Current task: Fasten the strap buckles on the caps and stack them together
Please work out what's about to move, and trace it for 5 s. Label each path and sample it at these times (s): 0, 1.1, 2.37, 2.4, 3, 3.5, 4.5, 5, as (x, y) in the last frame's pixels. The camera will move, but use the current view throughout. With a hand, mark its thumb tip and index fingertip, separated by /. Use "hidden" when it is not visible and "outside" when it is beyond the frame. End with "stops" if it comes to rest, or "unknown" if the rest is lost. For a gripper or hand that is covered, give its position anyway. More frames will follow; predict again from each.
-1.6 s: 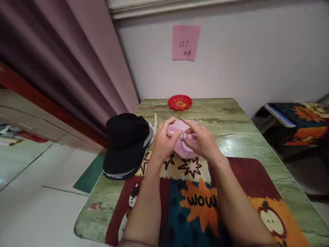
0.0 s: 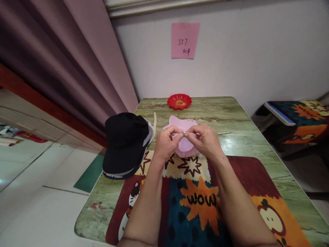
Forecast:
pink baseball cap: (184, 137) (186, 137) (186, 138) (187, 138) (193, 139) (193, 140) (241, 119) (238, 128)
left hand: (185, 135)/(181, 136) (181, 133)/(184, 132) (166, 137)/(169, 135) (167, 136)/(169, 135) (165, 122)/(165, 120) (168, 121)/(172, 120) (181, 171)/(180, 166) (180, 176)/(181, 169)
right hand: (185, 133)/(187, 138) (198, 129)/(194, 136) (205, 139)/(200, 136) (204, 138)/(200, 136) (212, 118)/(210, 113) (209, 120)/(211, 119) (255, 141)/(261, 138) (251, 145)/(259, 145)

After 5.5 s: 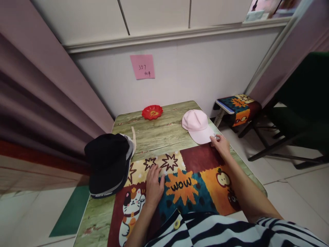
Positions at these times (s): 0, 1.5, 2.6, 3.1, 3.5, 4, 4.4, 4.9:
black baseball cap: (107, 161) (107, 161) (127, 161) (172, 161) (164, 161) (163, 153) (163, 155) (163, 157)
left hand: (162, 175)/(162, 170) (134, 159)/(127, 152) (117, 160)/(94, 150) unknown
right hand: (210, 137)/(215, 136) (172, 157)/(171, 155) (167, 154)/(159, 152) (182, 140)/(164, 144) (178, 148)/(173, 143) (181, 149)/(179, 149) (169, 154)/(171, 152) (168, 148)/(168, 147)

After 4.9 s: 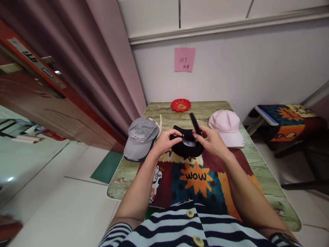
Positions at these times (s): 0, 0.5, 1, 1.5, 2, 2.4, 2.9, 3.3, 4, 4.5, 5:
left hand: (182, 139)/(182, 137) (185, 137)/(184, 137) (187, 139)/(186, 135) (183, 137)/(182, 133) (188, 138)/(184, 133) (187, 137)/(183, 133) (188, 140)/(184, 135) (189, 142)/(186, 136) (186, 139)/(181, 138) (179, 136)/(179, 138) (182, 138)/(179, 142)
right hand: (194, 134)/(193, 134) (184, 136)/(188, 139) (184, 134)/(187, 138) (195, 131)/(192, 130) (189, 131)/(190, 139) (186, 133)/(190, 140) (187, 136)/(188, 142) (188, 134)/(189, 140) (183, 142)/(182, 136) (186, 143)/(185, 138) (187, 141)/(183, 137)

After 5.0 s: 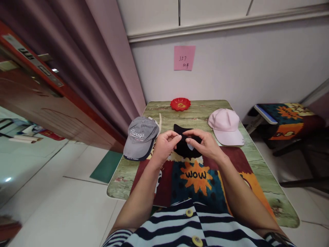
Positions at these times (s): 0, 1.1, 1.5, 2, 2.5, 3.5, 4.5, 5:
left hand: (182, 136)/(179, 140) (190, 143)/(188, 137) (189, 141)/(187, 135) (190, 142)/(189, 137) (187, 142)/(187, 134) (187, 141)/(185, 140) (178, 139)/(177, 138) (175, 137)/(173, 137)
right hand: (187, 140)/(183, 135) (192, 134)/(194, 139) (191, 134)/(194, 138) (189, 137)/(192, 141) (188, 139)/(192, 141) (187, 139)/(191, 141) (189, 139)/(187, 135) (190, 139)/(190, 140)

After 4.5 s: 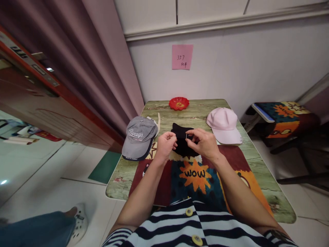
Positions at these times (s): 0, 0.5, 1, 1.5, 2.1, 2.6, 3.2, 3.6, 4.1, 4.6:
left hand: (177, 138)/(176, 137) (174, 137)/(172, 137) (186, 136)/(185, 138) (181, 136)/(177, 138) (179, 136)/(175, 140) (178, 141)/(176, 132) (181, 136)/(174, 133) (182, 137)/(177, 136) (181, 135)/(178, 137) (179, 134)/(175, 135)
right hand: (188, 138)/(186, 134) (189, 138)/(189, 139) (187, 136)/(186, 138) (188, 135)/(186, 137) (187, 137)/(192, 144) (186, 139)/(185, 135) (182, 139)/(182, 134) (184, 138)/(182, 133) (181, 139)/(180, 134) (182, 139)/(181, 136)

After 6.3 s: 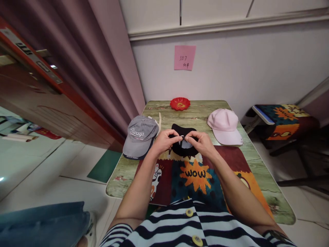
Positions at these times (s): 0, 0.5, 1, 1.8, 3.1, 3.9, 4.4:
black baseball cap: (184, 141) (182, 140) (179, 142) (171, 145) (185, 153) (233, 91) (225, 122)
left hand: (183, 138)/(178, 140) (171, 135)/(172, 134) (169, 138)/(168, 141) (158, 140)/(163, 140) (163, 143)/(169, 140) (175, 153)/(178, 155) (177, 154)/(178, 156)
right hand: (185, 137)/(186, 141) (196, 140)/(193, 136) (190, 140)/(192, 143) (195, 141)/(182, 129) (203, 144)/(201, 145) (240, 117)/(240, 114) (235, 135)/(236, 133)

